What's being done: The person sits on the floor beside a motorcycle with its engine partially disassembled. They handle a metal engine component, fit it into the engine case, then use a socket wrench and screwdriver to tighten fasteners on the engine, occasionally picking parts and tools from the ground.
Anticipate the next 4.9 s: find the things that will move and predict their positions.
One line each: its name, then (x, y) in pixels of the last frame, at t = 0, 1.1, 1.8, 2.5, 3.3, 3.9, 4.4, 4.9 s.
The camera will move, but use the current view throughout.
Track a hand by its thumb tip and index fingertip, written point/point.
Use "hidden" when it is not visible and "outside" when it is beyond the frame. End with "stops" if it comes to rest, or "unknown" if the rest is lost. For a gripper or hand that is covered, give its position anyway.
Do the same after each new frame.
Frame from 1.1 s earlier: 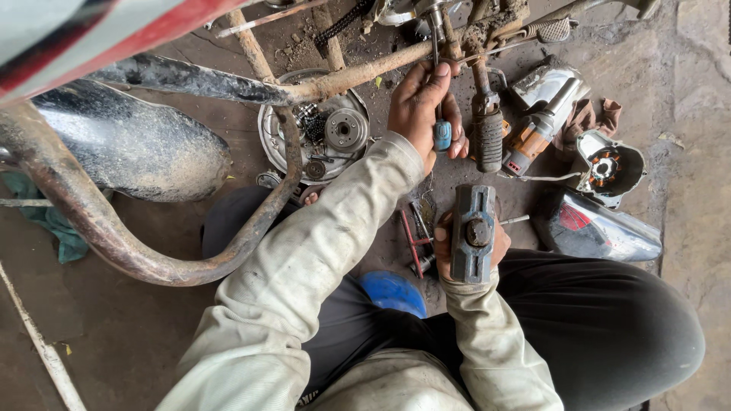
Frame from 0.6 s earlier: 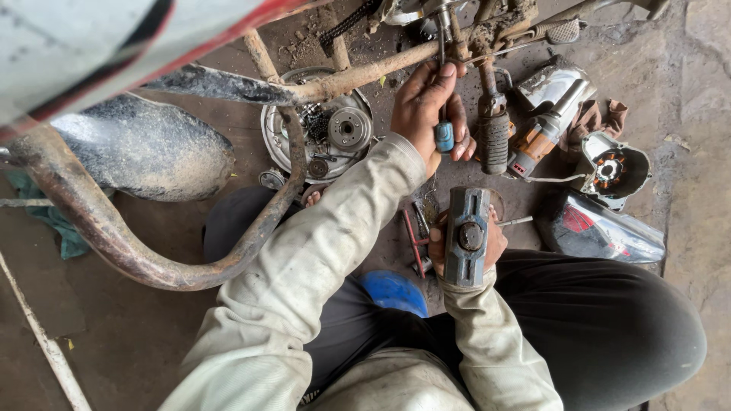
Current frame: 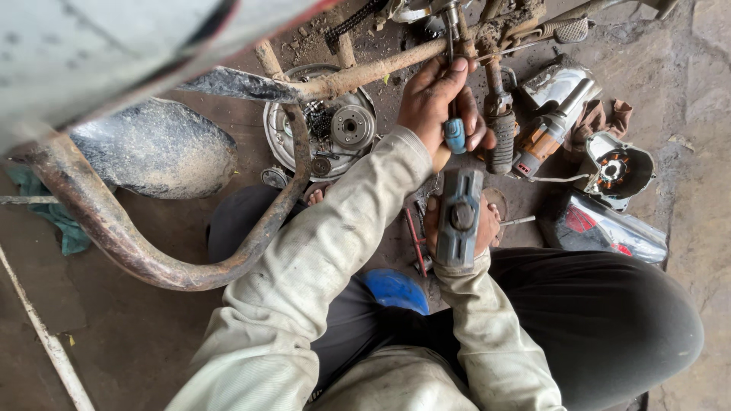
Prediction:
steel-headed hammer: (459, 218) (467, 217) (459, 198) (464, 192) (459, 203) (455, 184) (472, 180) (441, 220)
blue-handled screwdriver: (453, 116) (456, 119) (447, 113) (446, 111) (436, 109) (440, 114) (429, 141) (381, 196)
left hand: (460, 60)/(476, 66) (463, 60)/(477, 62) (462, 50)/(478, 53) (461, 43)/(477, 48) (450, 35)/(479, 42) (452, 37)/(476, 43) (450, 62)/(458, 73) (425, 164)/(417, 163)
right hand: (431, 193)/(447, 182) (436, 190)/(451, 181) (435, 181)/(456, 159) (440, 174)/(460, 156) (432, 181)/(451, 169) (433, 170)/(449, 160) (449, 175)/(464, 168) (425, 225)/(442, 222)

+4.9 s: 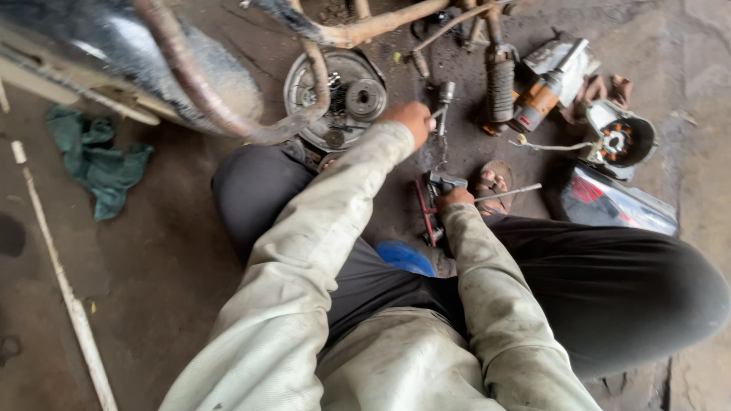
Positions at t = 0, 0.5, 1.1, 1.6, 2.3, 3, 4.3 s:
steel-headed hammer: (448, 184) (436, 187) stops
blue-handled screwdriver: (392, 153) (366, 194) (369, 188) stops
left hand: (432, 124)/(424, 126) (395, 188)/(397, 190) (411, 153)/(410, 151) (437, 15)/outside (432, 17)/outside outside (401, 138)/(396, 100)
right hand: (433, 193)/(449, 192) (431, 197)/(455, 180) (417, 207)/(441, 179) (463, 65)/(467, 48) outside outside unknown

